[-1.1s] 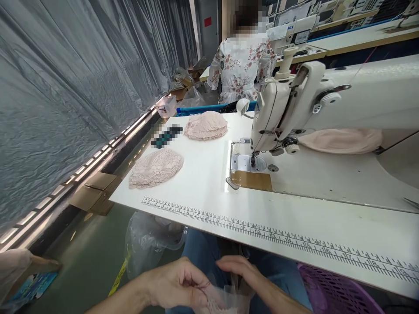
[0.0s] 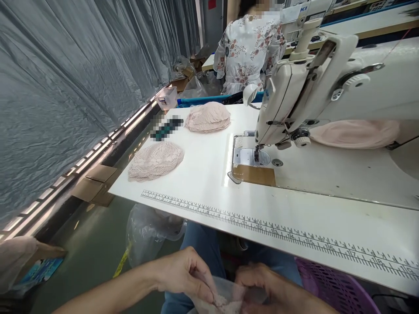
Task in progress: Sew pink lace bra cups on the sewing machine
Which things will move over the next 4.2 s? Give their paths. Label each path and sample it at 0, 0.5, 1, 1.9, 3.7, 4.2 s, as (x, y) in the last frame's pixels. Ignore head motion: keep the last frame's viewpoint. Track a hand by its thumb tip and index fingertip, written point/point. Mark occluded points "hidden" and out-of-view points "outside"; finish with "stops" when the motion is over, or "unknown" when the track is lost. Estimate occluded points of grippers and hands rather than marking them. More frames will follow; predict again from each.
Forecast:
pink lace bra cup with sheer mesh lining: (225, 298) (234, 304) (234, 304) (226, 303) (227, 296) (226, 306)
left hand: (216, 304)/(218, 296) outside/(224, 307) outside/(219, 312) outside/(222, 304) outside/(225, 300) outside
right hand: (247, 313)/(243, 313) outside/(247, 309) outside outside unknown

